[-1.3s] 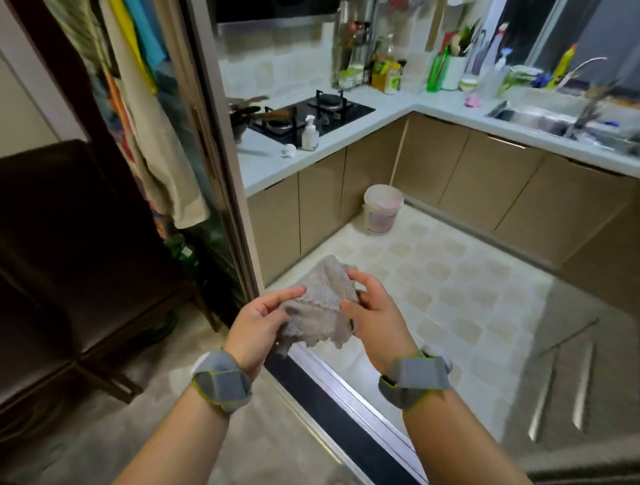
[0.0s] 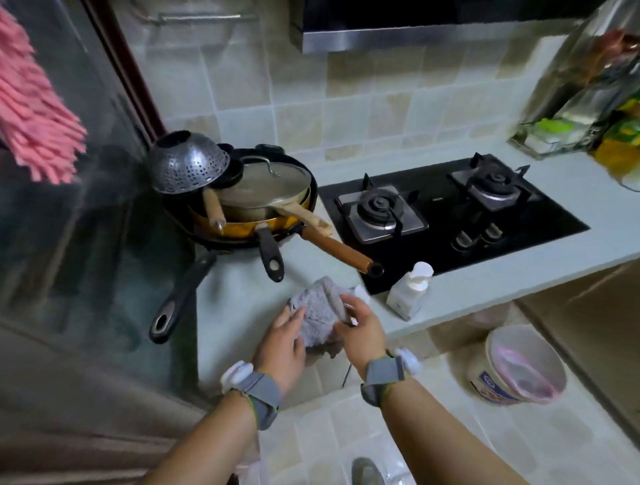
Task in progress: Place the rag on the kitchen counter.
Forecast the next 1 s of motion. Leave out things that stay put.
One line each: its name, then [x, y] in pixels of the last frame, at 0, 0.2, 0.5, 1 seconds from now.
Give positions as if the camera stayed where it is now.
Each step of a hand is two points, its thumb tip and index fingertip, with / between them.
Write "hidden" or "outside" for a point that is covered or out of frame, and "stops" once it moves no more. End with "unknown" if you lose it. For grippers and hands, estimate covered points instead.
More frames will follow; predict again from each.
gray rag: [320, 314] [297, 304] [294, 298] [288, 303]
left hand: [299, 332]/[304, 300] [273, 324]/[268, 286] [301, 341]/[287, 318] [294, 330]/[279, 326]
right hand: [339, 326]/[337, 299] [309, 320]/[306, 300] [295, 318]/[287, 297] [297, 335]/[294, 313]

